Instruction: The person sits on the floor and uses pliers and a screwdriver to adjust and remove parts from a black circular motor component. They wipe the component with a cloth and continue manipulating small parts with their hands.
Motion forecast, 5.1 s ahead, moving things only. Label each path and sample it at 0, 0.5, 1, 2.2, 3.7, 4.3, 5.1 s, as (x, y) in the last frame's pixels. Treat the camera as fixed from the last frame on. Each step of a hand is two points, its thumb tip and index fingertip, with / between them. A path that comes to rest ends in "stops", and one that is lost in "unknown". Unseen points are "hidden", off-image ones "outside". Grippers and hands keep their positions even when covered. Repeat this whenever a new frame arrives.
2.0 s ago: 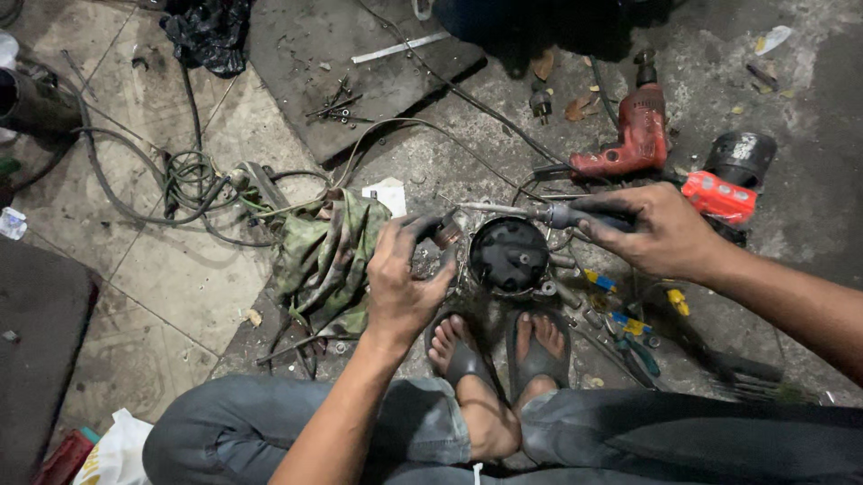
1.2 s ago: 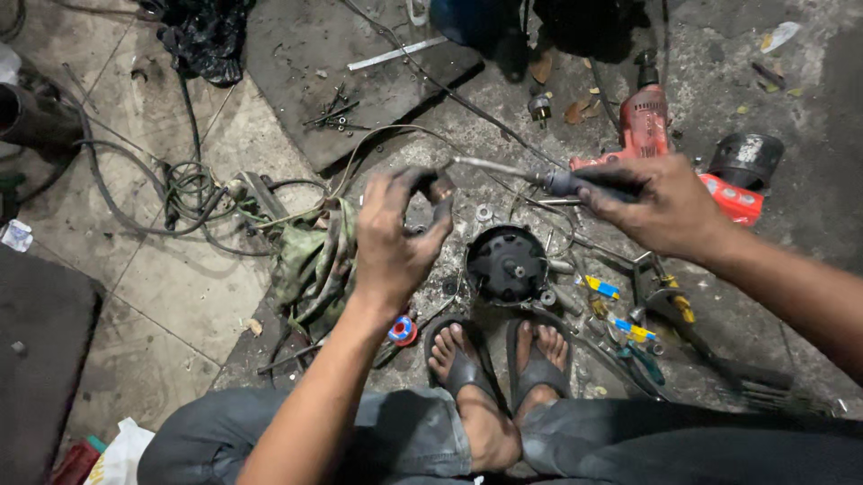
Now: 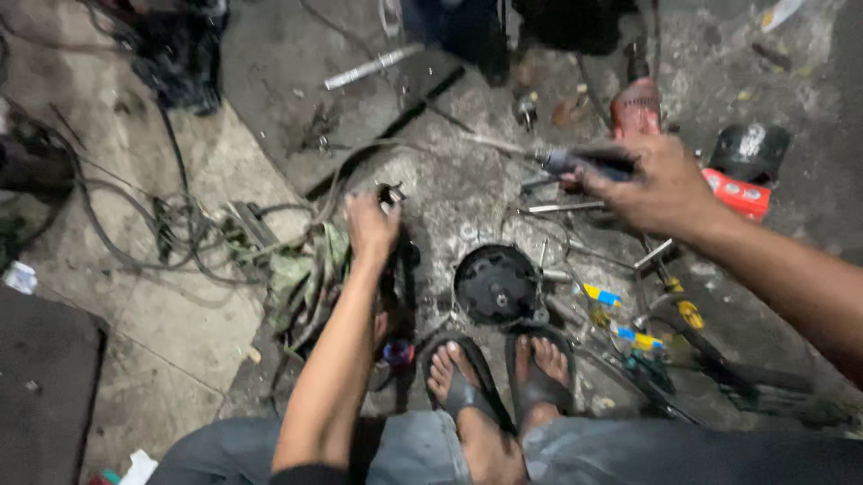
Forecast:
soldering iron with dark blue handle: (556, 160) (548, 173) (542, 200) (512, 219) (521, 223) (521, 211) (514, 215)
small black and copper commutator: (390, 197) (405, 223) (396, 221) (392, 225) (410, 259) (366, 228) (377, 234)
left hand: (399, 200)/(385, 187) (405, 236)/(403, 227) (394, 243)/(394, 222) (396, 249)/(379, 223) (405, 283)/(379, 243) (366, 245)/(365, 224) (398, 257)/(367, 215)
right hand: (584, 177)/(579, 153) (580, 192)/(573, 172) (576, 218)/(569, 193) (541, 236)/(532, 206) (563, 242)/(554, 206) (554, 229)/(548, 193) (548, 235)/(538, 204)

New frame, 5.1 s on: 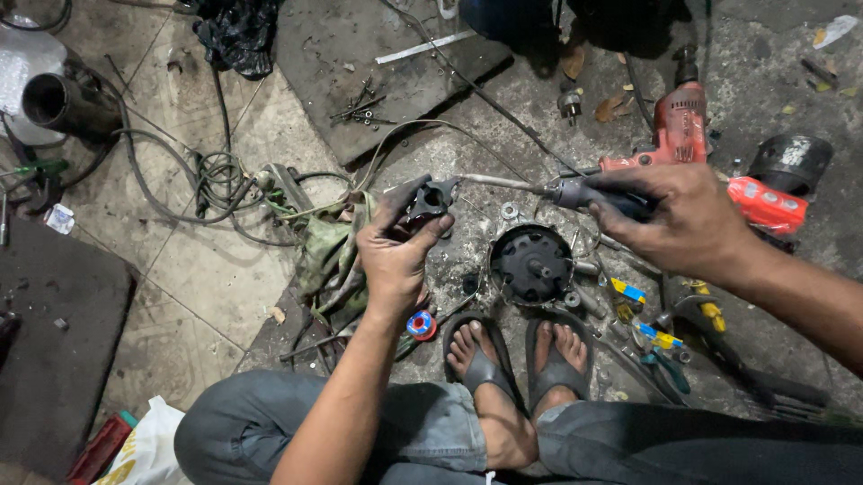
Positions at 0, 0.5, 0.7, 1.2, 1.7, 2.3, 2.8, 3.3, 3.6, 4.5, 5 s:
soldering iron with dark blue handle: (566, 193) (560, 198) (560, 202) (564, 191) (578, 136) (609, 138) (612, 132) (610, 142) (618, 156) (598, 170) (596, 172)
small black and copper commutator: (431, 199) (433, 198) (434, 199) (434, 183) (454, 119) (428, 181) (423, 165) (390, 212) (373, 226) (364, 220) (359, 223)
left hand: (448, 224)/(424, 181) (450, 222)/(427, 184) (450, 223)/(427, 186) (452, 207)/(427, 172) (466, 146)/(449, 122) (430, 203)/(418, 174) (425, 191)/(419, 154) (393, 236)/(380, 192) (392, 242)/(375, 210) (339, 215)/(366, 218) (361, 217)/(365, 212)
right hand: (599, 214)/(591, 185) (592, 219)/(584, 190) (588, 221)/(581, 189) (586, 213)/(583, 184) (606, 160)/(602, 132) (636, 159)/(632, 134) (638, 152)/(632, 128) (635, 162)/(631, 137) (646, 174)/(643, 150) (621, 183)/(622, 165) (621, 184)/(621, 165)

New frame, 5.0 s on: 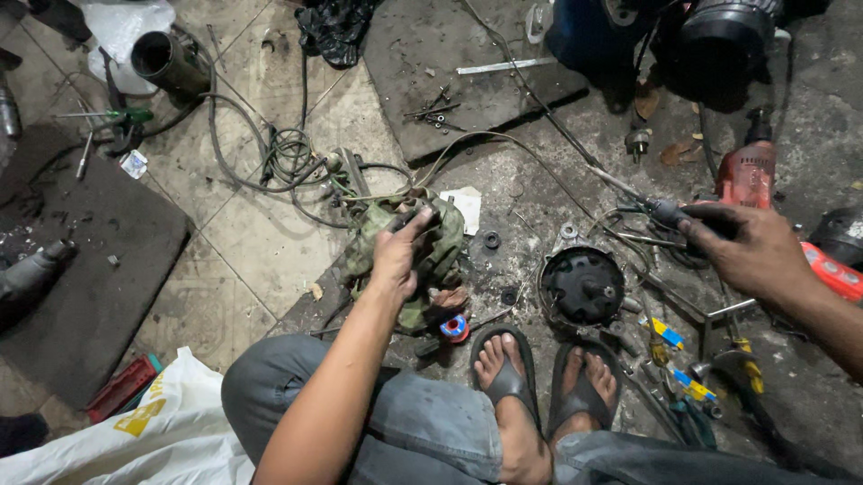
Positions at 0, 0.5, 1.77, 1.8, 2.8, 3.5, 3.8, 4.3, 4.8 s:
soldering iron with dark blue handle: (662, 213) (676, 218) outside outside (810, 203) (817, 209) stops
left hand: (425, 214)/(427, 211) (413, 187)/(413, 199) (443, 341)/(438, 309) (443, 336)/(439, 302) (453, 319)/(442, 300) (547, 323)/(530, 301) (554, 327)/(537, 299) (554, 320)/(545, 306) (557, 316)/(549, 305)
right hand: (687, 229)/(688, 210) (705, 236)/(707, 219) outside outside (808, 214)/(830, 215) (674, 291)/(662, 258) (648, 318)/(642, 280) (635, 316)/(640, 287) (631, 305)/(634, 286)

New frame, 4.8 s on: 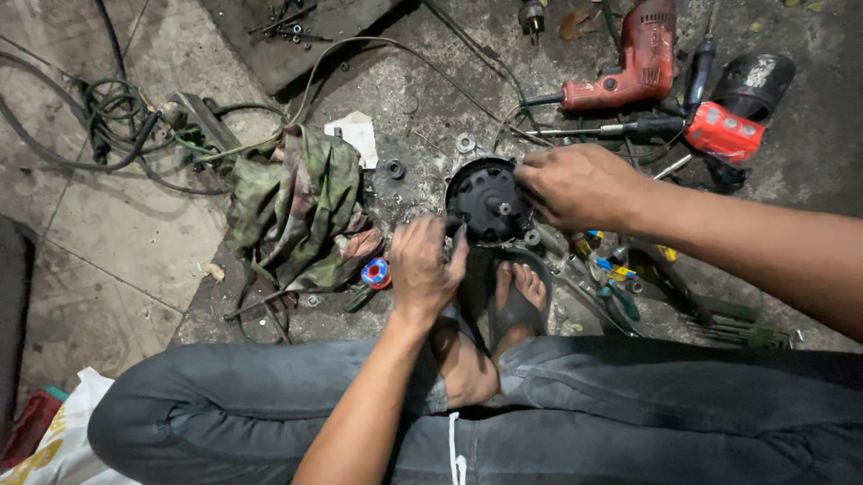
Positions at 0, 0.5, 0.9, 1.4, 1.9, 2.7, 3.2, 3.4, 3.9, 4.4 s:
left hand: (461, 235)/(450, 225) (458, 242)/(452, 214) (452, 240)/(457, 214) (460, 242)/(449, 205) (457, 232)/(453, 215) stops
right hand: (534, 205)/(534, 183) (548, 209)/(533, 170) (557, 206)/(539, 171) (557, 210)/(537, 167) (536, 205)/(531, 174) (552, 198)/(518, 193) (550, 201)/(525, 192) (553, 187)/(517, 178) (549, 196)/(526, 188) (541, 200)/(524, 189)

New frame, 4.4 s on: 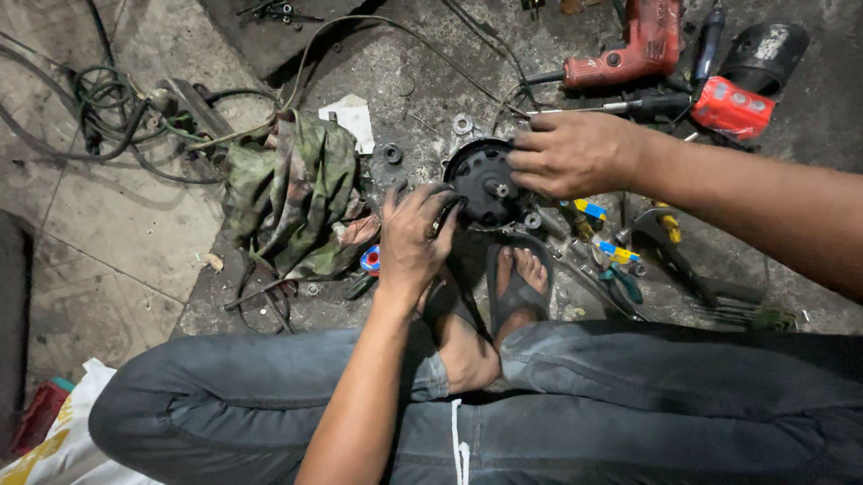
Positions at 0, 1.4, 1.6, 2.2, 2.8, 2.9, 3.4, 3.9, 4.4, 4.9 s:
teal-handled pliers: (616, 273) (618, 271) (632, 264) (580, 159) (552, 164) (549, 162) (543, 163) (548, 162) (563, 156) (557, 194)
left hand: (455, 212)/(453, 195) (498, 227)/(469, 147) (498, 227)/(467, 151) (508, 223)/(451, 160) (511, 227)/(461, 159) (510, 227)/(460, 160) (510, 226)/(462, 159) (506, 226)/(462, 158) (507, 232)/(462, 158) (469, 243)/(468, 215)
right hand: (541, 181)/(524, 169) (623, 307)/(634, 267) (650, 275)/(647, 249) (600, 204)/(599, 152) (579, 212)/(583, 138) (574, 212)/(579, 135) (564, 214)/(577, 144) (577, 205)/(582, 146) (589, 206)/(590, 135) (585, 215)/(580, 170)

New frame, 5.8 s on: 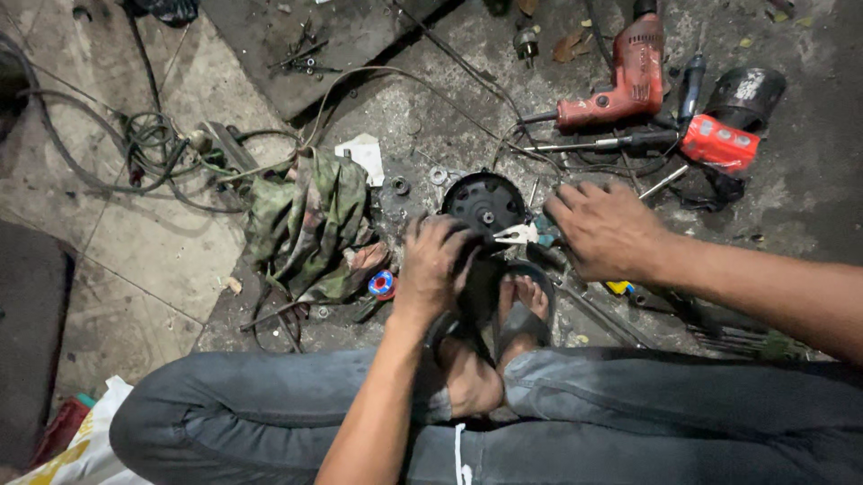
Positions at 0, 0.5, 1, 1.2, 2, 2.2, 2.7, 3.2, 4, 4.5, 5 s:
black circular motor component: (483, 210) (484, 209) (486, 208) (485, 209) (483, 211) (483, 211) (482, 214) (482, 214) (492, 201) (484, 179) (478, 178)
teal-handled pliers: (539, 233) (523, 238) (519, 240) (520, 236) (531, 228) (546, 221) (552, 231) (607, 240) hidden hidden hidden
left hand: (473, 256)/(473, 232) (468, 251)/(457, 208) (468, 250)/(453, 199) (470, 250)/(454, 199) (475, 255)/(470, 227) (473, 257)/(475, 239) (457, 255)/(462, 236) (424, 271)/(399, 223) (507, 239)/(470, 169) (504, 184)/(482, 164) (497, 174)/(475, 168)
right hand: (572, 252)/(561, 207) (560, 253)/(542, 209) (546, 243)/(543, 215) (542, 249)/(545, 213) (565, 252)/(544, 198) (577, 245)/(564, 194) (585, 253)/(571, 205) (629, 256)/(623, 233) (613, 273)/(595, 222) stops

